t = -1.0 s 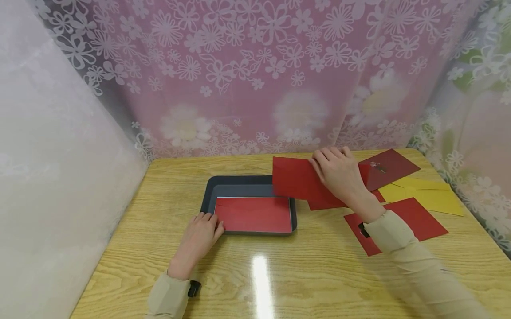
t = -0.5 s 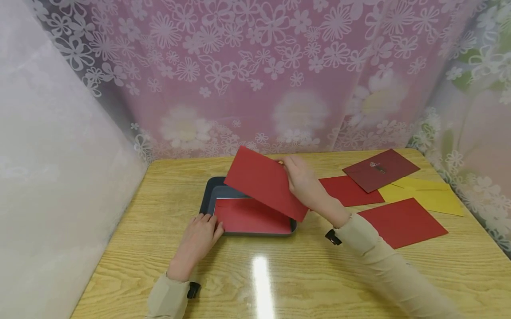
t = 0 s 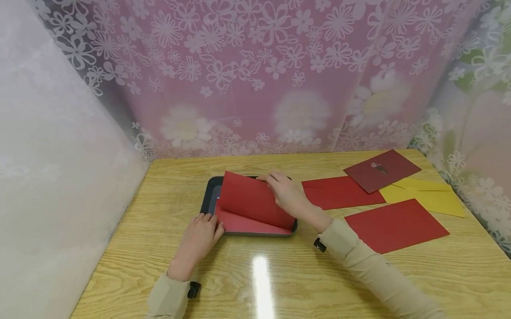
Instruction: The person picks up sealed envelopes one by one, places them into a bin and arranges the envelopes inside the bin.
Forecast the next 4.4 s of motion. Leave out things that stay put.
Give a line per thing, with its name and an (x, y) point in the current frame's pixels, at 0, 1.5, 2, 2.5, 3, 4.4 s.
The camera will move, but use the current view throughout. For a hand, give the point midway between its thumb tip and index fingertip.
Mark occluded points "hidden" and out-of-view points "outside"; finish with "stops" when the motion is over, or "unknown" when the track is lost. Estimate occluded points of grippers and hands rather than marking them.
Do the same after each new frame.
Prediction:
red envelope: (256, 201) (253, 216) stops
red envelope: (397, 226) (397, 226) (396, 227) (392, 233) (388, 233) (329, 192)
right hand: (268, 182) (368, 195) (390, 211) (391, 220) (385, 216) (329, 169)

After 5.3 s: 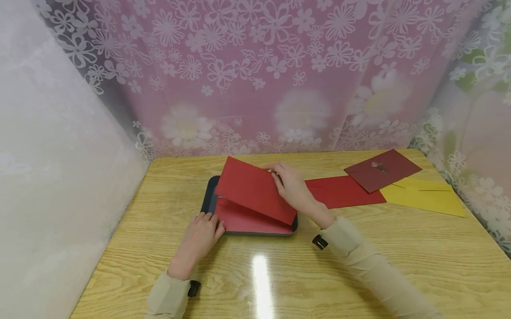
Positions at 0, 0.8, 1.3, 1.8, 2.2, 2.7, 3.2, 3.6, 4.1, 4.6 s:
red envelope: (259, 191) (254, 214) stops
maroon envelope with flower emblem: (382, 169) (382, 169) (382, 169) (382, 169) (383, 170) (378, 179) (373, 191) (373, 197) (370, 211) (367, 215)
red envelope: (343, 191) (343, 191) (343, 191) (343, 191) (343, 191) (338, 193) (324, 197) stops
right hand: (273, 172) (271, 193) (309, 175) (359, 177) (369, 192) (356, 199) (343, 208) (341, 213) (334, 227) (339, 217)

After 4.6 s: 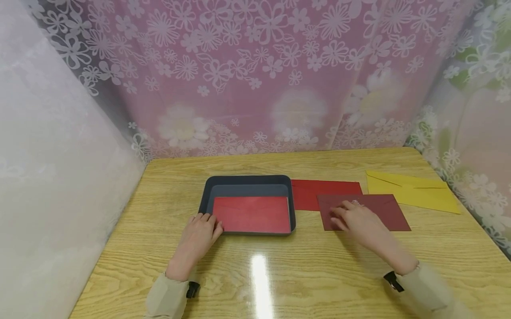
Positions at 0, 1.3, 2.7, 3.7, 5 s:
maroon envelope with flower emblem: (364, 213) (366, 220) (334, 189) (255, 193) (249, 216)
right hand: (337, 216) (360, 206) (335, 170) (271, 177) (314, 177)

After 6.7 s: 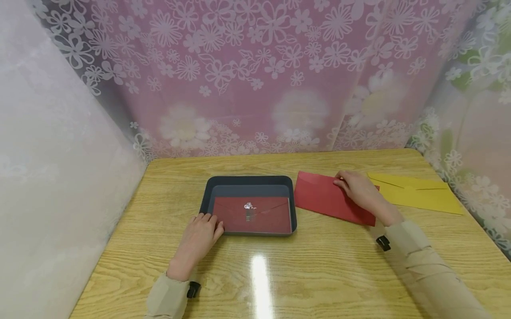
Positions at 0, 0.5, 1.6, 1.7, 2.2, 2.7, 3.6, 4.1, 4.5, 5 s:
red envelope: (337, 198) (344, 184) (264, 179) (258, 182) (255, 205) (253, 212) stops
right hand: (339, 182) (345, 168) (287, 161) (282, 165) (269, 187) (270, 194) (346, 173) (395, 187) (406, 195) (400, 196)

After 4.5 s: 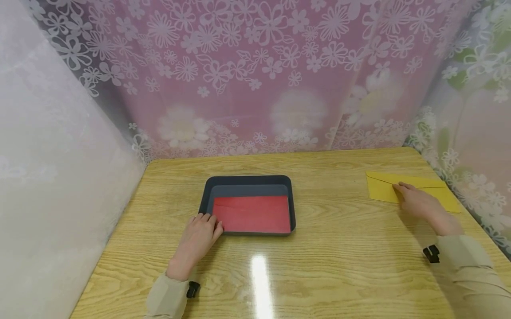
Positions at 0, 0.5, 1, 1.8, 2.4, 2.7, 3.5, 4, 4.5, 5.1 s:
yellow envelope: (411, 192) (406, 193) (389, 198) (360, 207) (350, 216) (349, 216) (349, 222) (349, 203) (341, 186) (268, 186)
right hand: (404, 193) (398, 195) (379, 198) (349, 210) (339, 217) (349, 203) (351, 211) (355, 185) (343, 167) (283, 167)

